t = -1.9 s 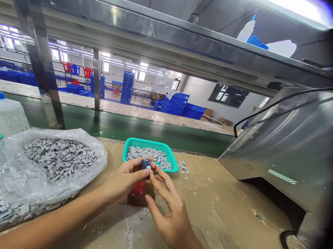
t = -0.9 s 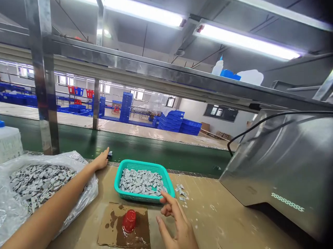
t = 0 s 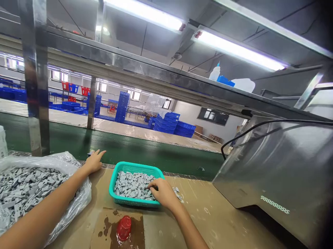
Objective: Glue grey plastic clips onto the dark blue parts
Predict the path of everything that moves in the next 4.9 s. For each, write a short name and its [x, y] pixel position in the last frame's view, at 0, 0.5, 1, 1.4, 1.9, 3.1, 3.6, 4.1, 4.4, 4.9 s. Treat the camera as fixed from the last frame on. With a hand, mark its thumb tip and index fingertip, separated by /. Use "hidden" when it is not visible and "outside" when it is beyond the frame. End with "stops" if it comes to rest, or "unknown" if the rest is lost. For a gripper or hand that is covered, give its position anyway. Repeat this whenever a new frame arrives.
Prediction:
dark blue part with grey tip: [202, 169] [202, 169] [202, 169] [202, 169] [202, 169] [202, 169] [202, 169] [178, 165] [185, 169] [116, 178]
small grey plastic clip: hidden hidden hidden hidden [154, 177] [157, 175] [191, 185] [189, 183] [186, 177] [137, 234]
left hand: [105, 160]/[105, 152] [105, 161]/[105, 157] [104, 161]/[104, 153] [105, 162]/[104, 156] [105, 162]/[104, 157] [105, 161]/[105, 157] [127, 152]/[129, 146] [155, 165]/[154, 163] [147, 159]/[147, 158] [126, 178]/[125, 171]
right hand: [154, 187]/[146, 188] [156, 191]/[145, 192] [158, 189]/[148, 189] [157, 182]/[148, 181] [157, 179]/[151, 177] [160, 177]/[157, 173] [193, 187]/[191, 185] [191, 185]/[190, 182] [187, 175]/[186, 176] [146, 232]/[140, 231]

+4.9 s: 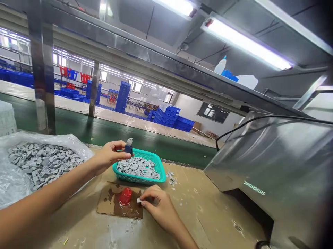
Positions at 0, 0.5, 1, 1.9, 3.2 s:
dark blue part with grey tip: [129, 147] [113, 143] [124, 150] [134, 174] [142, 186]
small grey plastic clip: [139, 201] [141, 201] [140, 202] [138, 200] [146, 187]
left hand: [132, 155]/[130, 150] [128, 147]/[129, 142] [132, 155]/[132, 152] [140, 179]/[135, 171] [147, 193]/[145, 188]
right hand: [146, 199]/[141, 198] [146, 201]/[140, 202] [146, 200]/[139, 206] [145, 195]/[138, 199] [152, 195]/[145, 191]

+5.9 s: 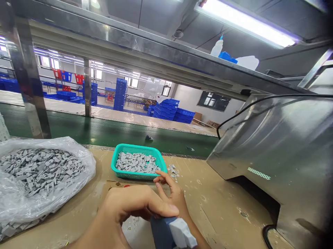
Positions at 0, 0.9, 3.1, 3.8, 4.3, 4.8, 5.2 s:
dark blue part with grey tip: [149, 138] [149, 138] hidden hidden [120, 161] [122, 168] [125, 177]
small grey plastic clip: hidden hidden [152, 197] [143, 200] [140, 198] [139, 193] [136, 197]
right hand: [160, 182]/[155, 171] [150, 166]/[143, 165] [154, 202]/[151, 200] [148, 204]/[142, 203] [145, 199]/[138, 202] [144, 196]/[137, 197] [142, 195]/[137, 197]

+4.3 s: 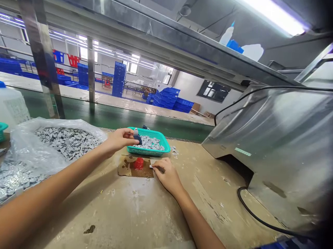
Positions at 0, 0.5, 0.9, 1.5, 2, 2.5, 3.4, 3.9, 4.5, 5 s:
dark blue part with grey tip: [137, 137] [138, 143] [141, 149] [144, 147] [164, 145] [158, 125] [142, 120] [139, 123] [118, 108] [116, 111]
dark blue part with grey tip: [146, 127] [146, 127] [146, 127] [146, 127] [146, 127] [146, 127] [146, 127] [146, 127] [146, 127] [130, 112]
small grey plastic clip: [151, 166] [151, 162] [150, 163] [149, 146] [148, 145] [147, 140] [146, 131] hidden hidden hidden
left hand: [140, 142]/[139, 137] [143, 149]/[140, 143] [142, 156]/[143, 146] [147, 155]/[146, 149] unknown
right hand: [155, 167]/[150, 169] [156, 164]/[150, 165] [155, 162]/[152, 163] [152, 148]/[150, 147] [151, 151]/[147, 145] [150, 135]/[150, 140] [146, 127]/[138, 126] [143, 131]/[137, 131] [156, 129]/[156, 130] [152, 144]/[146, 144]

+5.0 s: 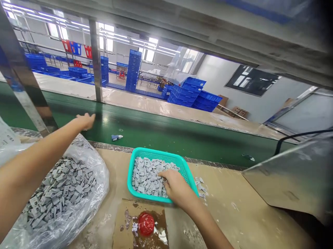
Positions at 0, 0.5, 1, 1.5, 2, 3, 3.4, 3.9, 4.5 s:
dark blue part with grey tip: [117, 147] [100, 132] [142, 239] outside outside outside outside outside outside
small grey plastic clip: hidden [169, 174] outside outside outside outside [165, 248] outside outside
left hand: [104, 116]/[105, 116] [110, 119]/[110, 126] outside/[163, 246] outside unknown
right hand: [168, 183]/[157, 181] [172, 180]/[168, 175] outside outside outside/[180, 245] outside outside outside outside

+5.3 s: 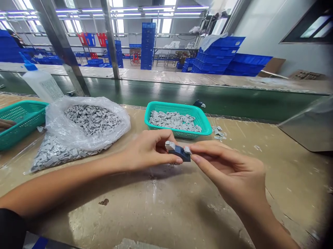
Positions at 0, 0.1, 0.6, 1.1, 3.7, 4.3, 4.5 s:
dark blue part with grey tip: [178, 151] [179, 152] [172, 131] [146, 104] [106, 80] stops
dark blue part with grey tip: [199, 104] [199, 104] [199, 104] [199, 104] [199, 104] [137, 85] [137, 59]
left hand: [185, 161]/[173, 152] [185, 163]/[174, 152] [182, 135]/[183, 135] [148, 106]/[155, 107] [152, 92]/[153, 83] [139, 97]/[138, 96] [141, 89]/[143, 89]
right hand: [193, 154]/[191, 151] [193, 154]/[189, 154] [182, 164]/[176, 137] [190, 155]/[180, 146] [187, 102]/[184, 109] [195, 122]/[187, 123] [194, 117]/[188, 119]

